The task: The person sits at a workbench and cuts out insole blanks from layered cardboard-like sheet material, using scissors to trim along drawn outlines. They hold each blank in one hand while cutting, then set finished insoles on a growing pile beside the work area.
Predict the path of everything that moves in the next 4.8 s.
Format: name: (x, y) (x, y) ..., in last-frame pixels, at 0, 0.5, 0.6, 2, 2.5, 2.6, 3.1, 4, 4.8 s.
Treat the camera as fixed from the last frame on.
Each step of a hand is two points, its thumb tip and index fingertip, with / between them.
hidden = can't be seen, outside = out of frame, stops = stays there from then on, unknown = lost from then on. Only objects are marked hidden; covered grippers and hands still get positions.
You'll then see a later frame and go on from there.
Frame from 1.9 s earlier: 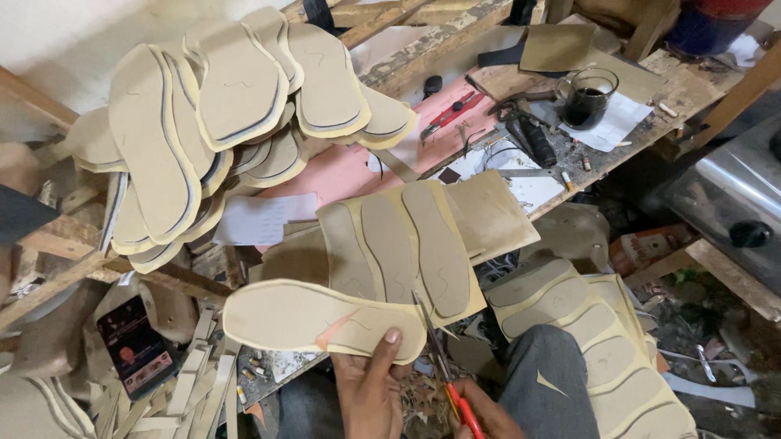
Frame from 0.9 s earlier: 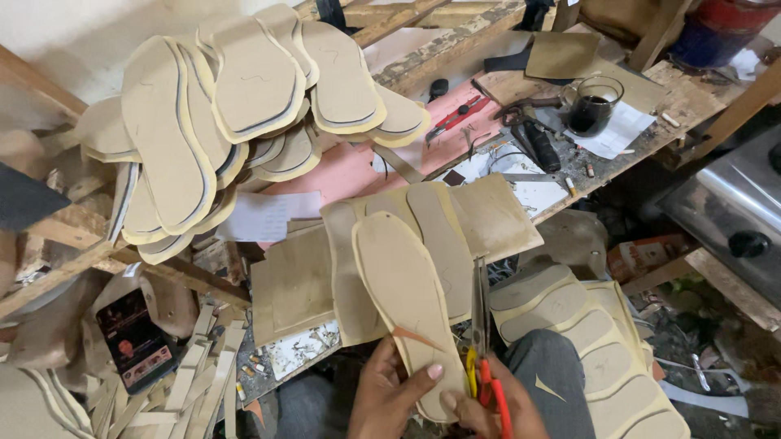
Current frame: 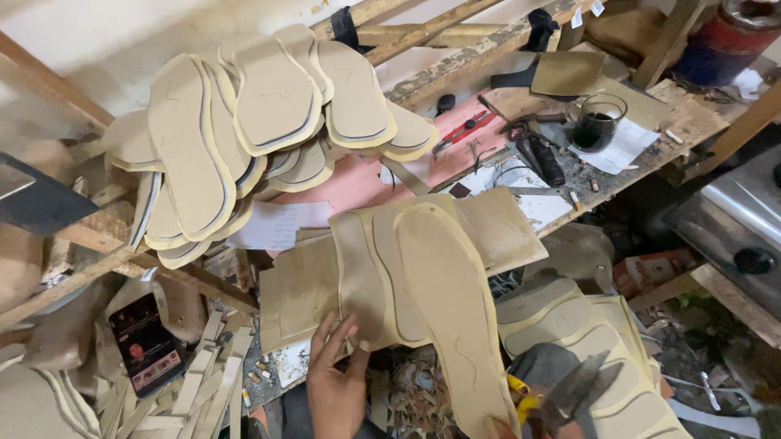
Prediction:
scissors with red and yellow handles: (547, 409) (603, 122) (528, 69) (455, 416) (444, 397) (442, 385) (432, 359) (382, 313) (341, 262)
beige insole blank: (454, 317) (488, 81) (422, 62) (397, 78) stops
yellow sheet with beige insole shapes: (384, 271) (408, 275) (408, 275) (416, 296) (412, 304) (415, 305) (403, 307) (396, 270) (386, 261)
beige insole blank: hidden hidden hidden hidden hidden hidden hidden (341, 317) (317, 288)
left hand: (367, 338)/(359, 318) (389, 349)/(373, 327) (359, 363)/(336, 357) (409, 361)/(396, 333) (388, 348)/(374, 322) (392, 354)/(370, 319) (373, 338)/(355, 305) (347, 319)/(335, 286) (323, 294)/(321, 267)
right hand: (504, 396)/(507, 367) (530, 152)/(515, 141) (489, 76)/(483, 111) (462, 428)/(453, 427) (462, 421)/(450, 429) (463, 411)/(447, 423) (456, 347)/(441, 406) (389, 318)/(396, 356) (339, 261)/(340, 303)

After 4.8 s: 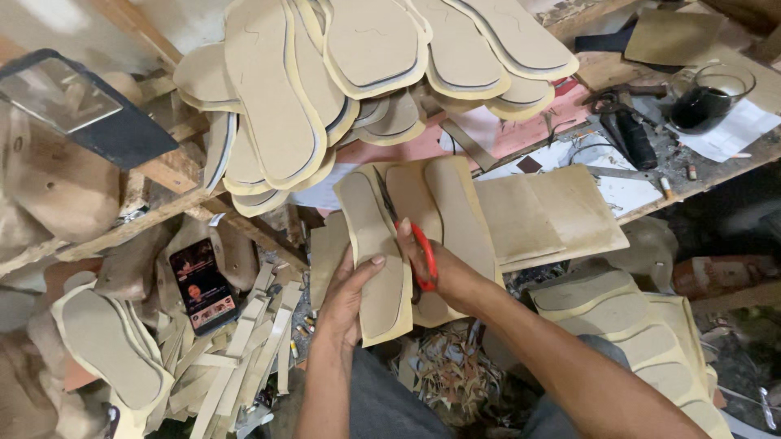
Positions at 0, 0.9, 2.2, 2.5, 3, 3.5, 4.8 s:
scissors with red and yellow handles: (404, 229) (480, 328) (489, 359) (489, 359) (507, 375) (500, 373) (492, 371)
beige insole blank: (373, 254) (427, 329) (453, 362) (434, 365) (396, 360) (396, 358) (386, 307)
left hand: (381, 260)/(377, 232) (391, 261)/(388, 245) (453, 309)/(452, 292) (451, 319)/(452, 302) (445, 328)/(454, 304) (450, 340)/(451, 326) (465, 315)/(435, 288)
right hand: (404, 228)/(397, 271) (471, 380)/(464, 348) (497, 394)/(475, 365) (495, 391)/(479, 371) (523, 412)/(508, 399) (514, 411)/(502, 388) (487, 400)/(476, 379)

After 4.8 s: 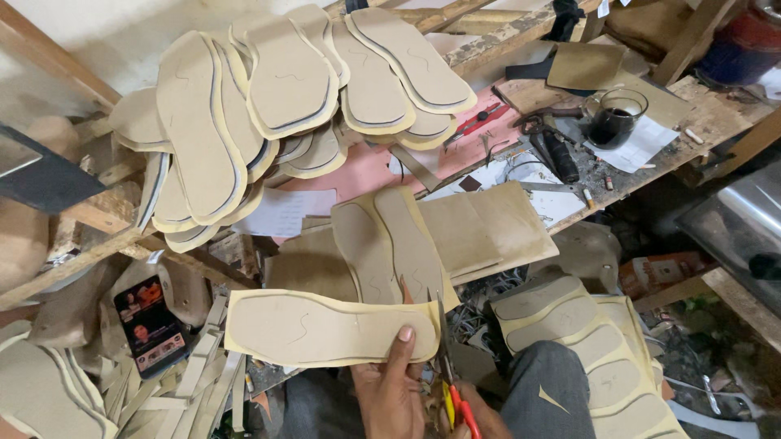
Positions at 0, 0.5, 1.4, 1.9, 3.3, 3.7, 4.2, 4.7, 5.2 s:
scissors with red and yellow handles: (449, 384) (458, 404) (467, 402) (457, 391) (460, 394) (446, 388) (450, 404) (453, 397) (455, 392)
beige insole blank: (332, 329) (333, 274) (394, 352) (412, 382) (336, 272) (328, 324) (328, 294) (346, 301) (361, 303)
left hand: (407, 330)/(381, 307) (388, 328)/(371, 297) (373, 311)/(374, 292) (421, 350)/(418, 318) (374, 331)/(351, 299) (409, 336)/(379, 309) (389, 334)/(357, 298) (401, 348)/(369, 304) (412, 361)/(385, 308)
right hand: (446, 413)/(435, 393) (462, 424)/(454, 411) (459, 417)/(452, 396) (457, 416)/(449, 394) (471, 402)/(451, 401) (446, 419)/(434, 399) (458, 426)/(449, 408) stops

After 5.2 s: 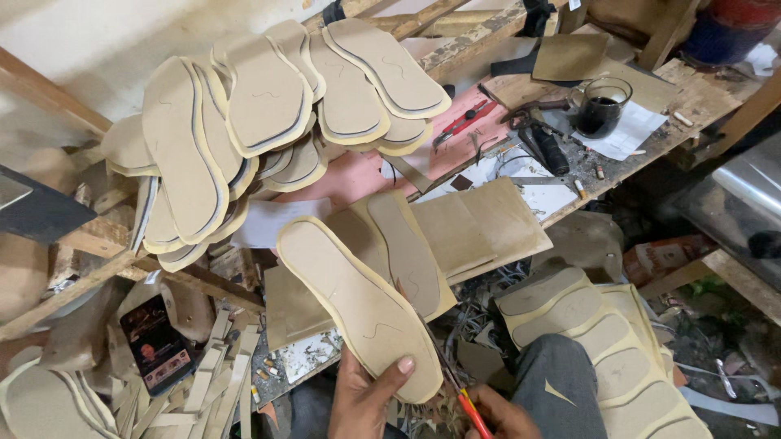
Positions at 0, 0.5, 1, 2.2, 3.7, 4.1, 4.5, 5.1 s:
scissors with red and yellow handles: (460, 390) (487, 369) (547, 341) (469, 385) (446, 406) (448, 413) (438, 405) (427, 388)
yellow sheet with beige insole shapes: (398, 252) (398, 252) (398, 252) (392, 257) (381, 295) (375, 301) (377, 313) (392, 328)
beige insole blank: (360, 307) (401, 325) (386, 249) (344, 77) stops
left hand: (410, 362)/(381, 311) (435, 382)/(423, 336) (310, 332)/(285, 308) (387, 318)/(385, 314) (384, 342)/(374, 317) (381, 348)/(373, 324) (372, 346)/(361, 322) (386, 354)/(373, 324)
right hand: (467, 425)/(459, 405) (469, 404)/(467, 365) (520, 366)/(515, 353) (453, 413)/(464, 396) (446, 417)/(447, 410) (446, 413)/(444, 409) (445, 407)/(442, 407) (439, 397)/(429, 399)

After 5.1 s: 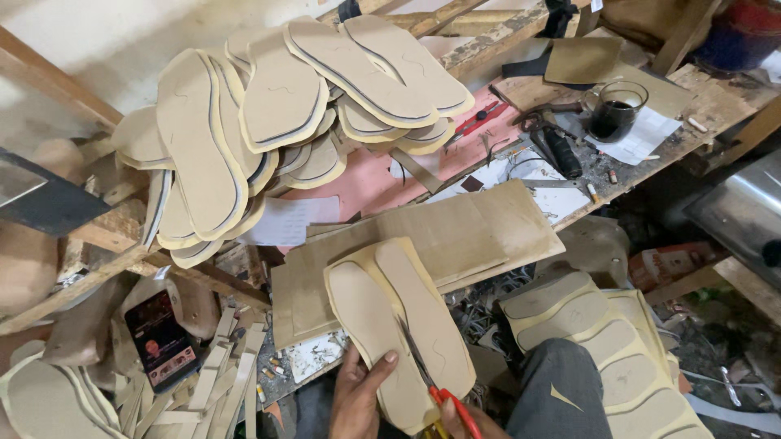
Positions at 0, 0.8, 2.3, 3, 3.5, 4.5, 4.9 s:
scissors with red and yellow handles: (433, 390) (429, 347) (366, 235) (477, 393) (462, 411) (453, 404) (463, 408)
yellow sheet with beige insole shapes: (400, 329) (400, 308) (386, 261) stops
beige insole blank: hidden (380, 332) (336, 294) (402, 375) (412, 385) (402, 405) (359, 401)
left hand: (394, 355)/(381, 325) (387, 336)/(377, 308) (342, 300)/(337, 275) (399, 333)/(395, 306) (408, 342)/(401, 314) (417, 380)/(420, 351) (401, 376)/(406, 345)
right hand: (445, 400)/(434, 402) (447, 346)/(432, 385) (364, 247)/(367, 256) (477, 409)/(458, 383) (454, 416)/(437, 398) (464, 419)/(451, 415) (468, 429)/(457, 420)

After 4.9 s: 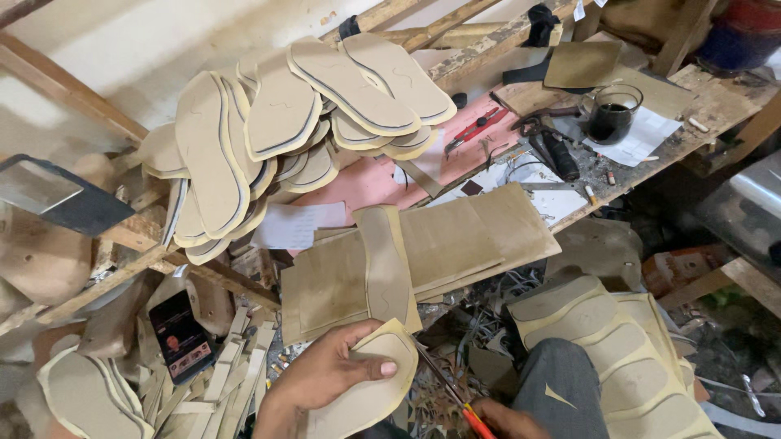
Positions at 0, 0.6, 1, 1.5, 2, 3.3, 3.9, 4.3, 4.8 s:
scissors with red and yellow handles: (465, 407) (458, 382) (461, 383) (462, 409) (460, 416) (463, 418) (459, 416) (459, 408) (466, 414)
beige insole blank: (356, 393) (362, 335) (362, 344) (338, 320) (345, 309) (385, 381) (410, 390) (404, 393) (379, 393)
left hand: (395, 369)/(402, 341) (386, 354)/(407, 345) (393, 352)/(384, 333) (363, 345)/(348, 323) (362, 343)/(343, 310) (362, 334)/(364, 313) (411, 360)/(400, 329) (413, 368)/(404, 325) (398, 372)/(400, 331)
right hand: (468, 428)/(459, 419) (463, 382)/(453, 382) (458, 387)/(443, 377) (462, 419)/(450, 410) (457, 423)/(448, 418) (453, 423)/(449, 397) (452, 420)/(440, 399) (458, 419)/(445, 407) (456, 420)/(451, 416)

